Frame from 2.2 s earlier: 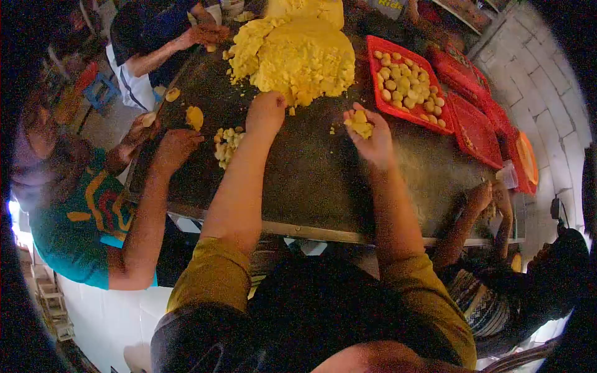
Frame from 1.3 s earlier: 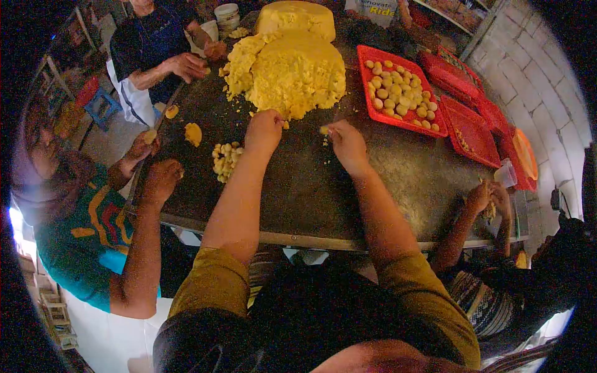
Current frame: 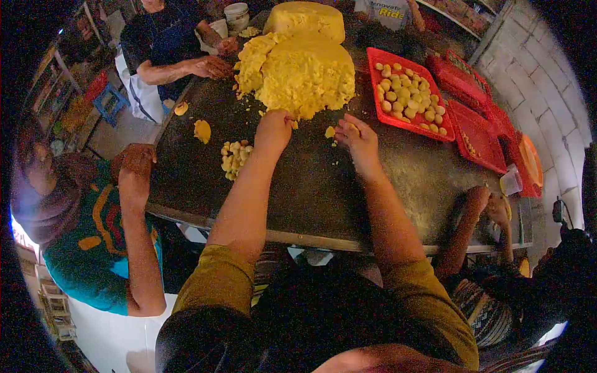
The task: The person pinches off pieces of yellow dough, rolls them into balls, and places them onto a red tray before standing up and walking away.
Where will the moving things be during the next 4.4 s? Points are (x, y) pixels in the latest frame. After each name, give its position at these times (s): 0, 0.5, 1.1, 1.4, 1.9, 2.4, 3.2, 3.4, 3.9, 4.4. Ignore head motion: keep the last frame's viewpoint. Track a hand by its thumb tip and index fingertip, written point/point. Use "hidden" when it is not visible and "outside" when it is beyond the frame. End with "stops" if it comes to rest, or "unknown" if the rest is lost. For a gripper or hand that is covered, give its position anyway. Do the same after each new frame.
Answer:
small piece of yellow dough: (353, 132) (354, 137) (331, 136) (336, 136) (353, 141) (351, 140) (347, 137) (346, 136) (369, 135) (365, 131)
left hand: (289, 121)/(288, 118) (289, 123)/(288, 120) (289, 123)/(286, 119) (294, 125)/(294, 127) (287, 128)/(288, 122) (290, 127)/(291, 121) (295, 132)/(296, 126) (309, 161)/(306, 158) (332, 148)/(314, 146) (343, 155)/(335, 135)
right hand: (348, 122)/(346, 116) (364, 114)/(351, 129) (332, 134)/(333, 122) (344, 130)/(342, 126) (358, 121)/(348, 132) (325, 154)/(320, 146) (326, 152)/(326, 147) (344, 126)/(341, 120) (379, 115)/(368, 130) (372, 115)/(362, 110)

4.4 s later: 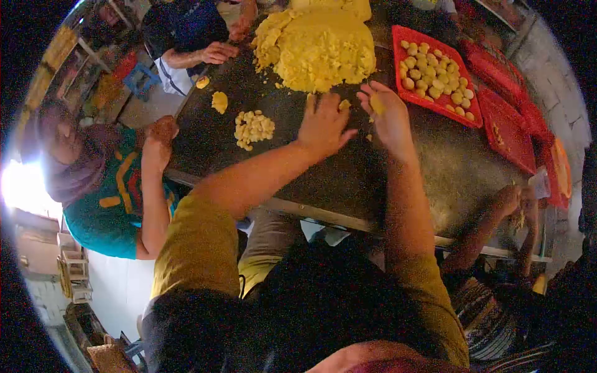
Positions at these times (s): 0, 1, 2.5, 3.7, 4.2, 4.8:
small piece of yellow dough: (377, 104) (336, 137) (346, 104) (332, 110) (342, 104) (334, 108)
left hand: (354, 127)/(347, 107) (324, 90)/(321, 86) (336, 112)/(335, 107) (334, 117)/(336, 104) (335, 121)/(340, 109) (336, 115)/(335, 105)
right hand: (384, 87)/(374, 82) (321, 153)/(324, 146) (344, 103)/(348, 99) (337, 116)/(335, 104) stops

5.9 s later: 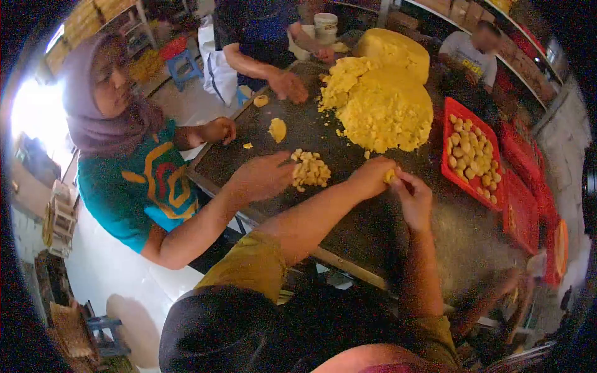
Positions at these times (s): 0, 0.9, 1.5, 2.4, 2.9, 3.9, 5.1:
left hand: (392, 182)/(394, 176) (389, 187)/(395, 180) (387, 187)/(402, 180) (394, 180)/(398, 169) (387, 181)/(393, 175) (390, 188)/(393, 179) (401, 172)/(397, 175)
right hand: (398, 184)/(399, 177) (392, 183)/(395, 177) (399, 180)/(400, 173) (398, 182)/(400, 174) (397, 180)/(398, 174) (395, 183)/(397, 179) (407, 204)/(410, 205)

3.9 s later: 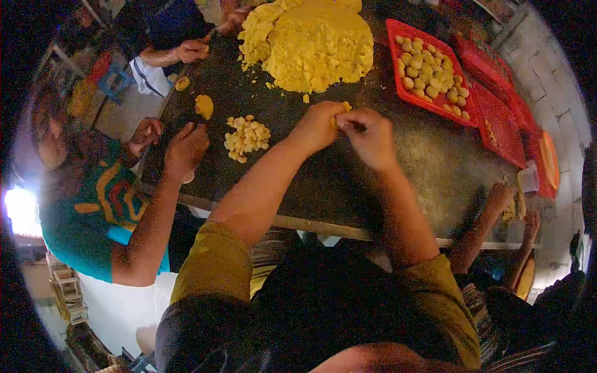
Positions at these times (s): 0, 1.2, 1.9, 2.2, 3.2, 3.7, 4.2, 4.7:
small piece of yellow dough: (340, 115) (326, 108) (348, 113) (343, 113) (342, 116) (337, 111) (321, 103) (335, 114)
left hand: (341, 127)/(341, 117) (347, 106)/(345, 111) (348, 106)/(359, 108) (354, 129)/(357, 117) (344, 137)/(347, 121) (346, 121)/(338, 108) (339, 109)/(327, 96) (342, 125)/(340, 105)
right hand: (342, 121)/(344, 116) (367, 140)/(370, 139) (364, 108)/(363, 103) (355, 116)/(355, 107) (343, 124)/(345, 116) (343, 117)/(345, 111) (353, 117)/(347, 107) (351, 113)/(350, 106)

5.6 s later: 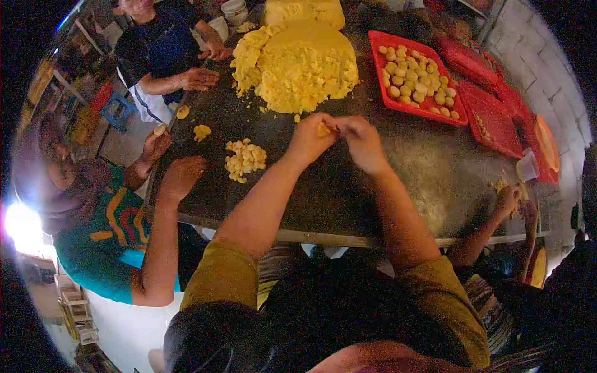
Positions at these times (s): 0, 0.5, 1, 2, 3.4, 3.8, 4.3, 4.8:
small piece of yellow dough: (323, 130) (320, 137) (320, 141) hidden (402, 176) (398, 171) (405, 180) (440, 111)
left hand: (336, 134)/(331, 125) (318, 106)/(337, 111) (310, 102)/(332, 114) (357, 139)/(362, 141) (326, 114)/(332, 114) (326, 115)/(332, 115) (329, 116)/(336, 119) (314, 104)/(322, 107)
right hand: (336, 130)/(333, 123) (326, 137)/(324, 133) (325, 140)/(325, 131) (359, 132)/(366, 103) (419, 154)/(399, 165) (418, 151)/(397, 161) (420, 159)/(402, 163) (439, 112)/(434, 111)

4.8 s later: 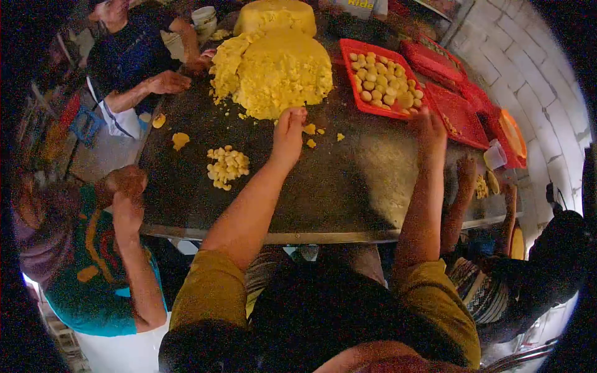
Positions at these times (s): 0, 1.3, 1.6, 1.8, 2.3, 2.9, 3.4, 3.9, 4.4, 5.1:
small piece of yellow dough: hidden hidden hidden (313, 114) (337, 120) (295, 133) (329, 122) (325, 104) (327, 129) (349, 129)
left hand: (297, 109)/(304, 112) (248, 92)/(248, 93) (251, 97)/(245, 94) (247, 98)/(238, 104) (256, 156)/(239, 145) (234, 138)/(232, 137) (255, 115)/(257, 111) (261, 106)/(259, 102) (256, 101)/(252, 97) (260, 103)/(255, 98)
right hand: (413, 113)/(408, 111) (297, 104)/(299, 97) (293, 126)/(287, 122) (313, 112)/(314, 106) (344, 99)/(334, 107) (297, 147)/(289, 139) (336, 103)/(326, 104) (322, 102)/(320, 105) (325, 130)/(320, 126) (342, 124)/(342, 122)

